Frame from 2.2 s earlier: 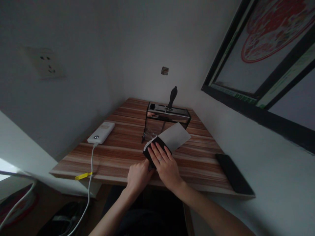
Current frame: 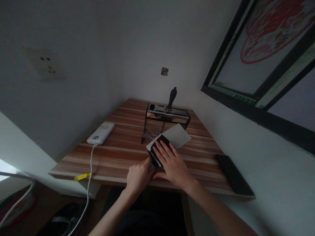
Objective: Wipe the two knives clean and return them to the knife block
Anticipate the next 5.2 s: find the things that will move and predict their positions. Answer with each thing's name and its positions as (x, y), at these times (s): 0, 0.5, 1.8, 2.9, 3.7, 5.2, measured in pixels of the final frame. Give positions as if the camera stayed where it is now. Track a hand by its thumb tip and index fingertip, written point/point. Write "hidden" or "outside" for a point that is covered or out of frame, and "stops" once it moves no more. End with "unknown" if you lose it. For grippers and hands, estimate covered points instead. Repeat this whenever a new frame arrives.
black cloth with white edge: (160, 150) (156, 153) (179, 133) (154, 150) (181, 131) (160, 146)
right hand: (153, 177)/(153, 148) (149, 173)/(148, 152) (171, 141)/(173, 128) (148, 162)/(146, 147) (175, 137)/(175, 126) (156, 156)/(152, 144)

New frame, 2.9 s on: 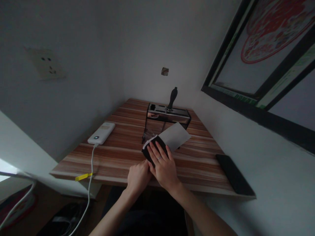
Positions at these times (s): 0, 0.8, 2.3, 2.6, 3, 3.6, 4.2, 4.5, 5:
black cloth with white edge: (155, 150) (182, 131) (161, 146) (179, 135) (184, 132) (155, 151) (155, 150) (164, 143) (183, 129)
right hand: (148, 162)/(147, 147) (176, 137)/(176, 126) (157, 156)/(153, 144) (174, 143)/(172, 131) (177, 140)/(177, 128) (150, 163)/(147, 149) (150, 161)/(147, 147) (158, 152)/(154, 140) (177, 135)/(177, 124)

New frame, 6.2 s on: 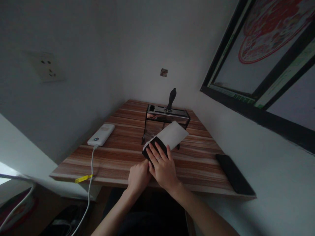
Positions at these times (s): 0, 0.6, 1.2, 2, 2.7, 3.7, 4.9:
steel cleaver: (163, 144) (163, 145) (163, 145) (163, 145) (166, 148) (171, 149) (174, 149)
black cloth with white edge: (155, 151) (167, 140) (178, 129) (155, 152) (181, 134) (179, 158) (186, 167)
left hand: (148, 166)/(150, 167) (152, 167)/(151, 162) (153, 167)/(151, 163) (148, 166)/(150, 168) (154, 169)/(153, 166) (163, 175)/(158, 181) (159, 166)/(156, 168)
right hand: (148, 162)/(145, 149) (163, 150)/(158, 138) (174, 137)/(171, 126) (151, 162)/(146, 149) (178, 143)/(174, 132) (186, 149)/(179, 147) (196, 155)/(186, 152)

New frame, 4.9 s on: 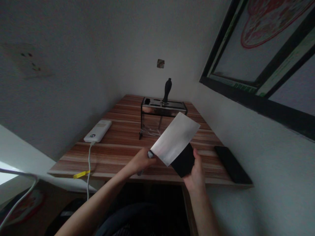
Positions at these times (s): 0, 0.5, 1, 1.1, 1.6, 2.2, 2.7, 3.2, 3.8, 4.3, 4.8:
black cloth with white edge: (183, 160) (199, 160) (174, 145) (173, 146) (163, 150) (176, 135) (185, 126) (169, 145) (163, 151) (171, 140) (185, 125)
right hand: (193, 148)/(183, 145) (204, 161)/(204, 155) (174, 154)/(166, 140) (168, 156)/(164, 143) (157, 165)/(153, 149) (170, 145)/(167, 131) (177, 133)/(176, 120) (162, 155)/(158, 142) (156, 162)/(152, 148) (166, 150)/(161, 138) (180, 133)/(178, 121)

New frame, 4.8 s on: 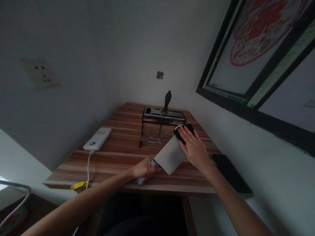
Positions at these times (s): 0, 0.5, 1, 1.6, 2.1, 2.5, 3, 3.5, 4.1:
black cloth with white edge: (185, 134) (185, 138) (163, 162) (164, 160) (178, 144) (184, 135) (182, 140) (163, 163) (163, 162)
right hand: (180, 141)/(177, 130) (179, 147)/(177, 135) (158, 173)/(153, 158) (160, 171)/(154, 157) (173, 154)/(168, 141) (180, 143)/(177, 131) (176, 149)/(172, 136) (157, 173)/(152, 158) (158, 173)/(152, 158)

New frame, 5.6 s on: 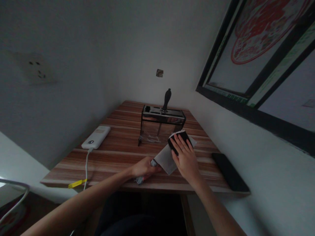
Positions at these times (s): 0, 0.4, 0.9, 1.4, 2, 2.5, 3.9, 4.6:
black cloth with white edge: (180, 142) (161, 163) (162, 162) (171, 153) (183, 135) (177, 145) (179, 142) (184, 139)
left hand: (163, 170)/(153, 172) (156, 171)/(158, 170) (156, 172)/(155, 172) (162, 169)/(155, 171) stops
right hand: (173, 150)/(170, 139) (154, 172)/(150, 156) (158, 174)/(152, 157) (166, 161)/(160, 148) (179, 142)/(176, 130) (172, 154)/(167, 141) (175, 151)/(170, 140) (181, 149)/(176, 136)

